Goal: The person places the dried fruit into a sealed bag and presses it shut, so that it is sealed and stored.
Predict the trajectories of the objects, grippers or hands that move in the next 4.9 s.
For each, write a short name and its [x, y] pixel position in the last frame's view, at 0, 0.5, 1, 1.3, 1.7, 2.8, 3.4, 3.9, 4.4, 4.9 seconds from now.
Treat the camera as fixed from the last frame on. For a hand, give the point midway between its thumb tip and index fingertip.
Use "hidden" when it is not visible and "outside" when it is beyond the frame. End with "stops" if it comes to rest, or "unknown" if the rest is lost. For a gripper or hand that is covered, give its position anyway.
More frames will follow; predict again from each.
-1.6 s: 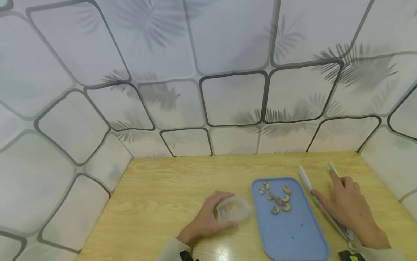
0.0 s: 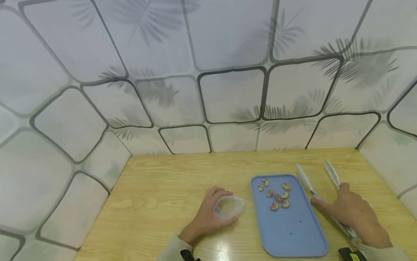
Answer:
white-tipped metal tongs: [324, 197] [325, 191] [319, 180] [313, 181] [311, 187] [316, 196] [317, 198] [314, 194] [307, 195] [298, 195]
cashew nut: [286, 187] [286, 187] [286, 187] [286, 187] [286, 187] [286, 187] [286, 186] [281, 181] [272, 181] [261, 183]
right hand: [328, 196] [327, 191] [317, 187] [313, 181] [309, 186] [315, 194] [317, 199] [314, 196] [308, 198] [297, 198]

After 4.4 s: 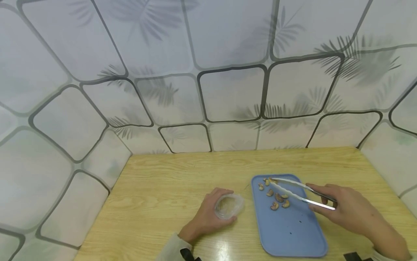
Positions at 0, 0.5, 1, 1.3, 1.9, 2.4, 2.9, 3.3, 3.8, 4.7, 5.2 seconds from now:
white-tipped metal tongs: [308, 194] [298, 194] [284, 199] [276, 202] [268, 206] [271, 203] [282, 194] [294, 194] [296, 196] [295, 200] [296, 201]
cashew nut: [272, 181] [262, 182] [250, 188] [242, 192] [236, 200] [233, 205] stops
right hand: [308, 197] [298, 198] [286, 202] [280, 204] [271, 209] [274, 206] [284, 199] [296, 198] [299, 200] [298, 203] [298, 206]

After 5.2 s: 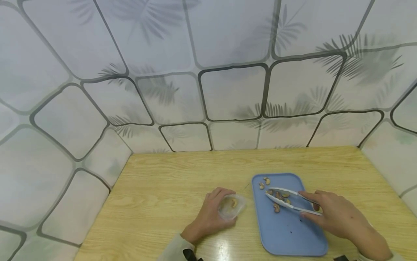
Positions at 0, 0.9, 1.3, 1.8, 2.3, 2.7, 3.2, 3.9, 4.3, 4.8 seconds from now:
white-tipped metal tongs: [296, 201] [295, 198] [294, 196] [290, 195] [280, 200] [273, 204] [265, 208] [274, 201] [278, 199] [282, 197]
cashew nut: [270, 191] [269, 188] [267, 185] [260, 184] [251, 190] [244, 196] [235, 203] stops
right hand: [299, 205] [298, 202] [296, 200] [292, 199] [283, 203] [278, 207] [270, 210] [278, 204] [282, 202] [285, 200]

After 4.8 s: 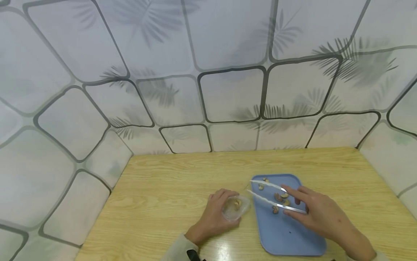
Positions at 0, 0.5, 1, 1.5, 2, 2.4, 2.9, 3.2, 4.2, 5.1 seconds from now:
white-tipped metal tongs: [281, 197] [283, 196] [282, 195] [283, 196] [284, 196] [285, 197] [284, 196] [280, 197] [262, 207] [266, 200]
cashew nut: [261, 187] [261, 187] [261, 187] [261, 187] [261, 186] [261, 186] [259, 185] [254, 185] [233, 198] [234, 211]
right hand: [283, 200] [283, 199] [284, 199] [285, 199] [287, 201] [288, 201] [286, 200] [282, 199] [264, 210] [269, 203]

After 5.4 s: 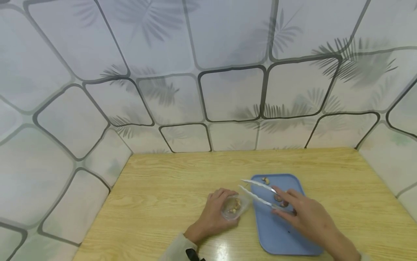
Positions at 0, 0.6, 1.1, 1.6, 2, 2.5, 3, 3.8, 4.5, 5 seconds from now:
white-tipped metal tongs: [270, 197] [279, 193] [283, 192] [285, 192] [287, 191] [288, 191] [289, 192] [286, 194] [287, 191] [282, 192]
cashew nut: [267, 181] [267, 181] [267, 181] [267, 181] [267, 181] [267, 181] [267, 181] [266, 182] [260, 175] [254, 176]
right hand: [273, 199] [280, 195] [285, 194] [287, 194] [289, 193] [290, 193] [292, 195] [290, 196] [289, 192] [283, 194]

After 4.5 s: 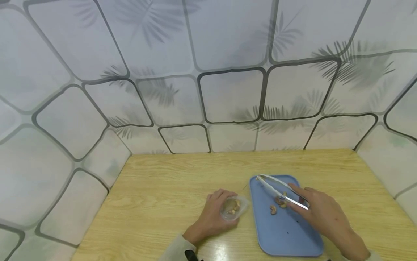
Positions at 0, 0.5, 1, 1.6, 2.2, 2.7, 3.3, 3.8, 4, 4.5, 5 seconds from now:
white-tipped metal tongs: [285, 193] [281, 194] [273, 196] [264, 205] [275, 198] [288, 191] [302, 196] [306, 199] [309, 202] stops
cashew nut: [259, 177] [253, 178] [245, 182] [233, 193] [229, 207] hidden hidden hidden hidden hidden hidden
right hand: [288, 194] [281, 196] [275, 200] [266, 207] [276, 201] [289, 194] [301, 199] [305, 203] [308, 203] [311, 206] [314, 205]

